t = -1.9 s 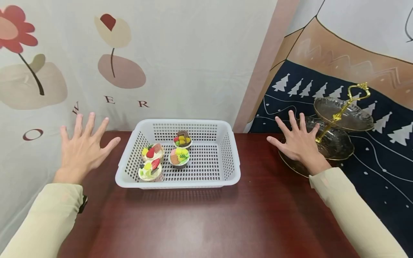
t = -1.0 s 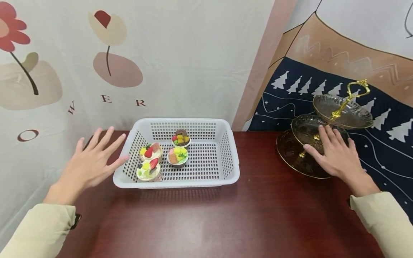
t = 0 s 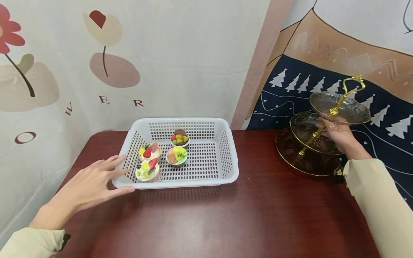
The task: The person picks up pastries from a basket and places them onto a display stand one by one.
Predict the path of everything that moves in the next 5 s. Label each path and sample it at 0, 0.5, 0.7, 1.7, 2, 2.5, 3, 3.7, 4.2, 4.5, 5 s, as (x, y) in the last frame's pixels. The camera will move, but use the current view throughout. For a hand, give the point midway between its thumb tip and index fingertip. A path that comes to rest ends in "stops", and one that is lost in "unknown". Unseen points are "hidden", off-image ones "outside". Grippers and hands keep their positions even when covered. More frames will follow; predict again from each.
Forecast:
three-tier glass stand with gold handle: (318, 131) (316, 130) (313, 131) (287, 128) (280, 127) (270, 127) (266, 127) (262, 128) stops
right hand: (316, 113) (310, 113) (308, 114) (284, 110) (275, 111) (264, 112) (257, 115) (255, 113) (256, 119) (256, 125) (226, 128)

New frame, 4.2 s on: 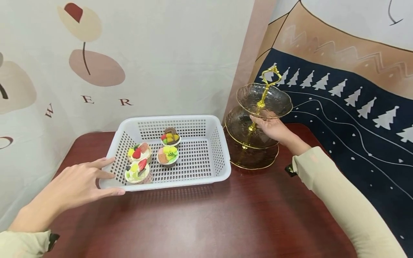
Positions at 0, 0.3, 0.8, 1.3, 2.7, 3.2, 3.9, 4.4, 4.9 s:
cupcake with yellow fruit, wafer and green cream: (168, 156) (168, 156) (168, 156) (168, 156) (168, 156) (168, 156) (165, 157) (163, 156) (161, 138)
right hand: (247, 116) (248, 122) (217, 125) (191, 122) (160, 151) (160, 153) (158, 160) (156, 158) (151, 143)

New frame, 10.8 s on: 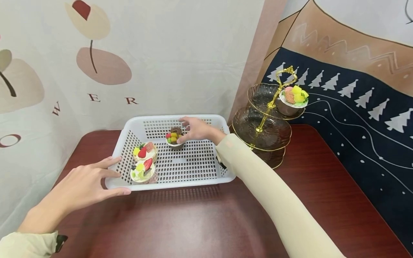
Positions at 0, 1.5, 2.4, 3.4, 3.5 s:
chocolate cupcake with fruit: (174, 138) (171, 140) (173, 128) (241, 99) hidden
right hand: (171, 130) (165, 140) (166, 127) (234, 97) unknown

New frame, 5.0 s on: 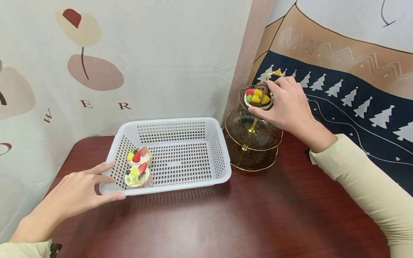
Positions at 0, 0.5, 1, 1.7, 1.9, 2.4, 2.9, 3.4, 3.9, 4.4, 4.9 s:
white cream cupcake with strawberry slice: (137, 176) (137, 176) (137, 176) (137, 176) (137, 176) (137, 176) (137, 176) (137, 175) (136, 175) (134, 172) (141, 157)
right hand: (254, 97) (253, 94) (198, 115) (151, 148) (147, 156) (139, 169) (134, 174) (133, 177) (132, 179) (133, 175) (135, 159)

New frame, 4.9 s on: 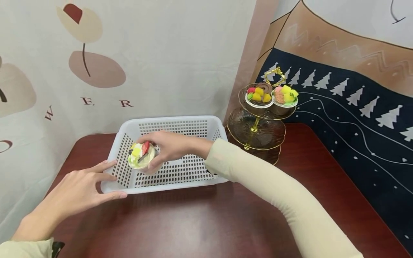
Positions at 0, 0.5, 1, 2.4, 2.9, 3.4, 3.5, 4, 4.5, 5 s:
white cream cupcake with strawberry slice: (142, 156) (169, 144) (203, 140) (258, 135) (269, 132) (272, 132) stops
right hand: (137, 158) (164, 143) (198, 139) (254, 133) (265, 131) (268, 129) (269, 129) (265, 134) (234, 138) (190, 126)

